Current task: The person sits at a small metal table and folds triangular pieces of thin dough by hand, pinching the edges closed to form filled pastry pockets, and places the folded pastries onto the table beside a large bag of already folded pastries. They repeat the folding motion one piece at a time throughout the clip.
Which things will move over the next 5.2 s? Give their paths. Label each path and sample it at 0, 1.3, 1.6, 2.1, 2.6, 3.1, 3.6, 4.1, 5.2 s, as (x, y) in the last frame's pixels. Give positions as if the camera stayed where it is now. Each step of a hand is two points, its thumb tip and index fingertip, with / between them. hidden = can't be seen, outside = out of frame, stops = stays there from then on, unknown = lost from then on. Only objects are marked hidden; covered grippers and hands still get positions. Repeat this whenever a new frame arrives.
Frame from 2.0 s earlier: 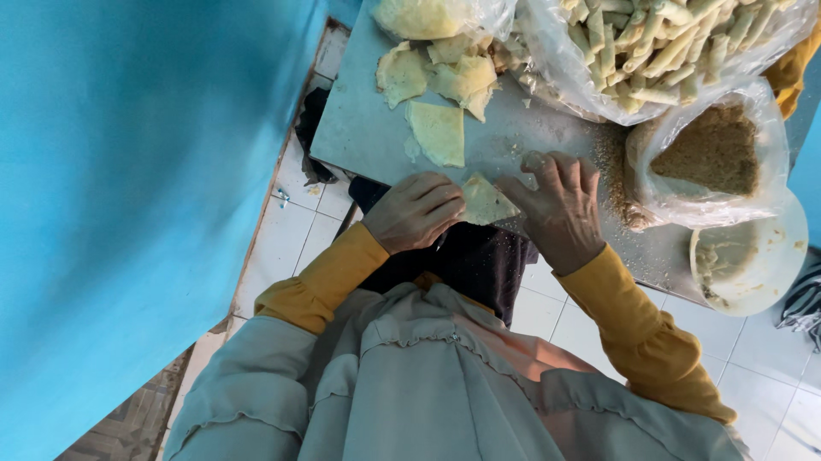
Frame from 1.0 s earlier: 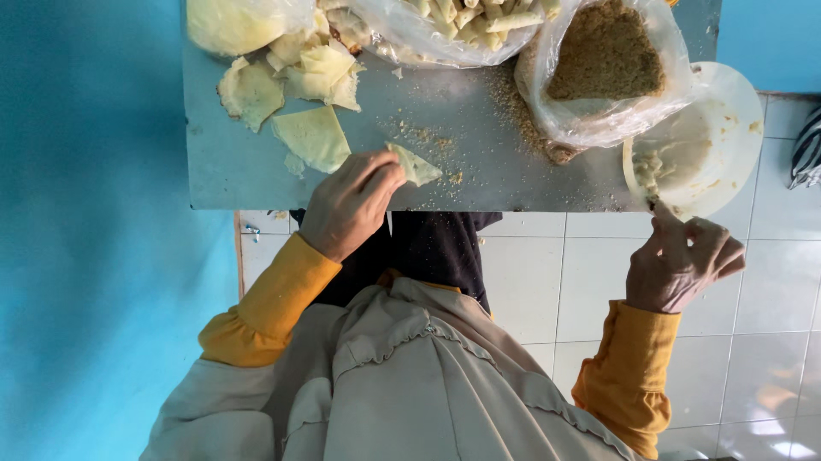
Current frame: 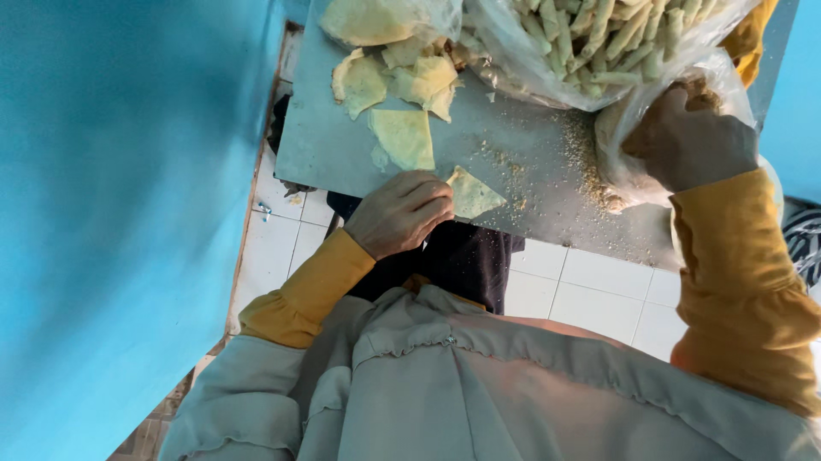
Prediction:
left hand: (451, 216)/(443, 210) (442, 219)/(441, 207) (437, 213)/(440, 208) (450, 221)/(457, 201) (447, 223)/(458, 199) (451, 219)/(458, 199) (457, 203)/(460, 180) (450, 192)/(452, 182) (445, 219)/(442, 190)
right hand: (637, 139)/(681, 104) (477, 207)/(466, 200) (499, 198)/(504, 170) (501, 198)/(500, 163) (498, 199)/(499, 155) (496, 203)/(491, 156) (468, 187)/(487, 135) (474, 191)/(473, 130) (477, 191)/(468, 167)

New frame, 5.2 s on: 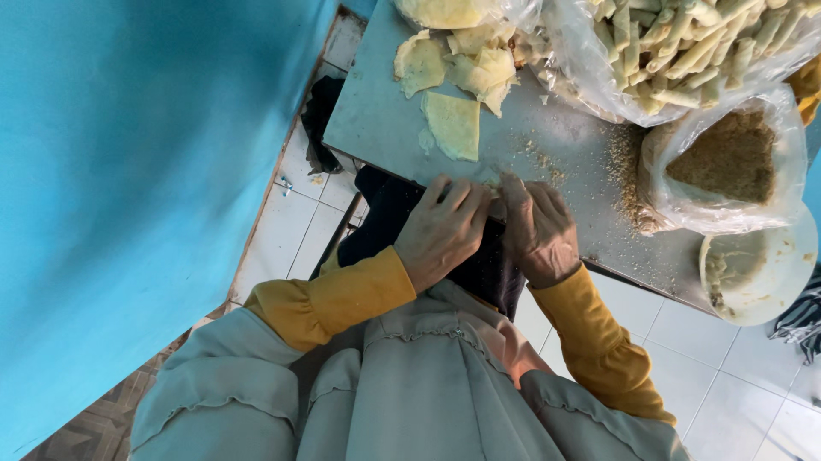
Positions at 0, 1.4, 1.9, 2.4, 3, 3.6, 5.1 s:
thin triangular dough wrapper: hidden (460, 129) (452, 112) (496, 116) (532, 193) (554, 240) (487, 189)
left hand: (474, 219)/(477, 190) (435, 131)/(449, 91) (440, 127)/(438, 87) (441, 126)/(445, 91) (475, 223)/(482, 196) (554, 247)/(562, 218) (461, 209)/(471, 202)
right hand: (511, 197)/(509, 171) (744, 71)/(734, 35) (462, 129)/(471, 85) (523, 116)/(537, 88) (559, 216)/(571, 187) (563, 253)/(595, 208) (647, 259)/(655, 247)

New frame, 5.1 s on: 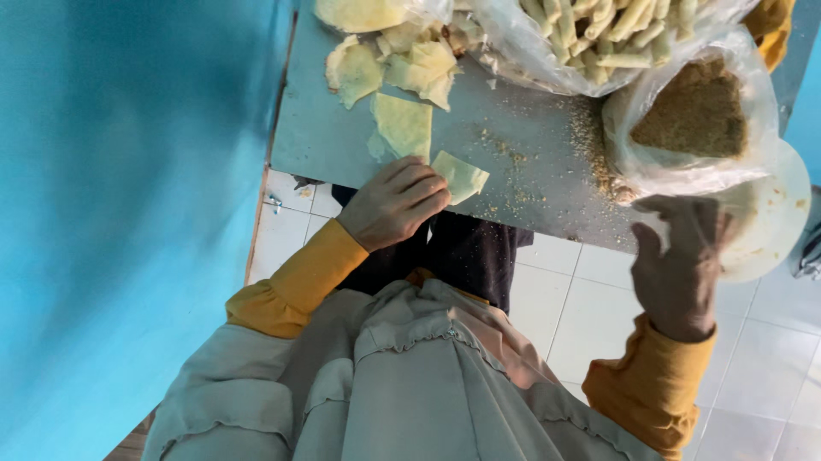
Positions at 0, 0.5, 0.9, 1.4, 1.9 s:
right hand: (631, 225)/(637, 212) (480, 186)/(445, 152) (488, 184)/(451, 150) (569, 184)/(528, 184) (639, 129)/(659, 117)

